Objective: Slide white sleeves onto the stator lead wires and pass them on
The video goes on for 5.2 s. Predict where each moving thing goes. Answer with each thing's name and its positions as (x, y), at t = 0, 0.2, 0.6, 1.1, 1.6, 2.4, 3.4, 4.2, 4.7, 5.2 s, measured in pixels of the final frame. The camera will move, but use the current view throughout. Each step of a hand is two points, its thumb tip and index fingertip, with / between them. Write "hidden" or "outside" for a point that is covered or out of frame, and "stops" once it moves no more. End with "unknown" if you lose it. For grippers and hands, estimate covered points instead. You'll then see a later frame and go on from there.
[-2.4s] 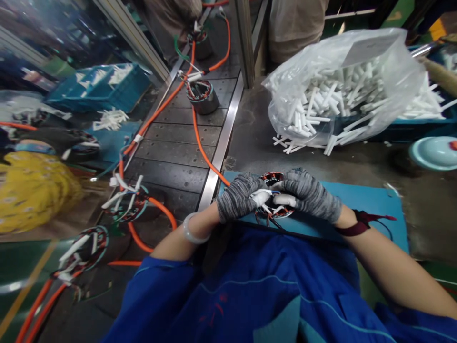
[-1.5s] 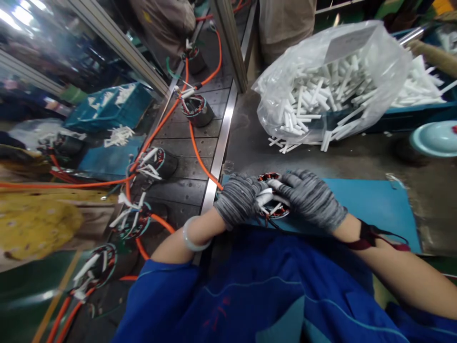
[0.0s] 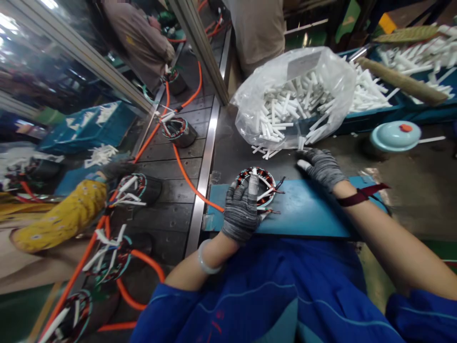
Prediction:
white sleeve tube: (301, 145) (302, 152) (294, 185) (279, 187) (275, 184) (292, 181) (268, 189) (269, 190) (277, 184) (283, 188)
white sleeve tube: hidden hidden (284, 156) (284, 156) (284, 156) (284, 156) (284, 156) (284, 156) (284, 156) (290, 180)
left hand: (270, 207)/(257, 180) (254, 213)/(253, 191) (245, 208)/(255, 197) (245, 210)/(253, 198) (249, 212)/(254, 200) (248, 210)/(255, 196) (248, 201)/(262, 189) (247, 204)/(262, 190) unknown
right hand: (298, 163)/(297, 156) (299, 169)/(300, 164) (304, 189)/(296, 182) (292, 199)/(279, 190) (269, 190)/(268, 187) (297, 189)/(290, 184) (277, 194)/(274, 195) (277, 187)/(286, 211) (280, 182)/(273, 184) unknown

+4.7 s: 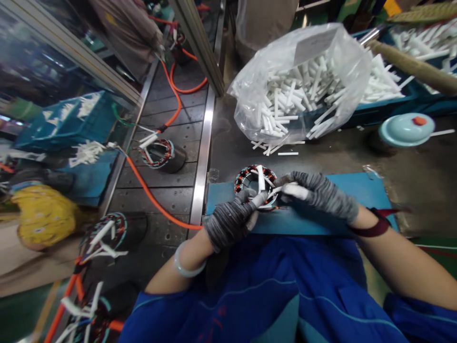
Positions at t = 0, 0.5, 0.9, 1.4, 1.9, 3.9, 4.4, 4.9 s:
copper-wound stator with orange cable: (256, 193) (261, 200) (272, 200) (270, 198) (270, 198) (81, 290) stops
copper-wound stator with orange cable: (164, 155) (164, 155) (164, 155) (164, 155) (164, 155) (154, 182) (177, 191) (239, 205)
white sleeve tube: (288, 153) (295, 180) (302, 205) (285, 208) (285, 208) hidden hidden hidden

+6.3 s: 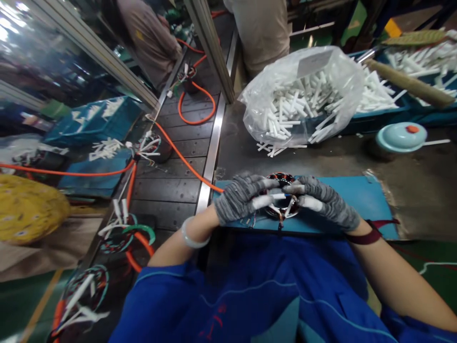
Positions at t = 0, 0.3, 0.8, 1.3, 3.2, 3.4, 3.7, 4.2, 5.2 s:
copper-wound stator with orange cable: (281, 196) (280, 197) (280, 198) (283, 198) (282, 199) (281, 199) (260, 190) stops
white sleeve tube: hidden hidden hidden hidden hidden hidden hidden (286, 162) (303, 187)
left hand: (272, 201)/(278, 184) (279, 198)/(279, 203) (274, 197)/(276, 202) (288, 205)/(277, 201) (260, 217)/(275, 195) (262, 205)/(272, 197) (280, 208)/(262, 185) (261, 213)/(260, 198) (259, 207)/(265, 195)
right hand: (296, 200)/(284, 191) (287, 197)/(280, 193) (282, 199)/(274, 194) (302, 198)/(299, 193) unknown

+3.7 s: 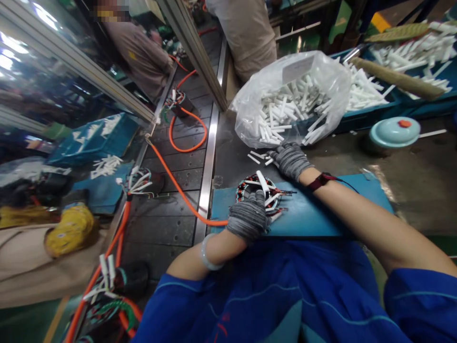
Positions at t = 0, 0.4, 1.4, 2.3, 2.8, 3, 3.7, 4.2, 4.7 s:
white sleeve tube: hidden (281, 166) (299, 192) (276, 185) (277, 185) (287, 189) stops
white sleeve tube: (253, 159) (253, 159) (253, 159) (253, 159) (253, 159) (245, 164) (277, 203) (300, 202) (292, 202)
left hand: (279, 214)/(260, 190) (258, 221)/(257, 206) (257, 215)/(262, 202) (259, 205)/(269, 192) (262, 206)/(273, 191) (243, 181)/(246, 164) (272, 199)/(274, 194) (260, 211)/(267, 203) (260, 209)/(272, 201)
right hand: (272, 158)/(270, 154) (283, 167)/(282, 158) (299, 196)/(294, 187) (277, 183)/(279, 187) (271, 181)/(272, 183) (300, 164)/(294, 159) (290, 201)/(281, 192) (302, 208)/(298, 202) (293, 210)/(283, 201)

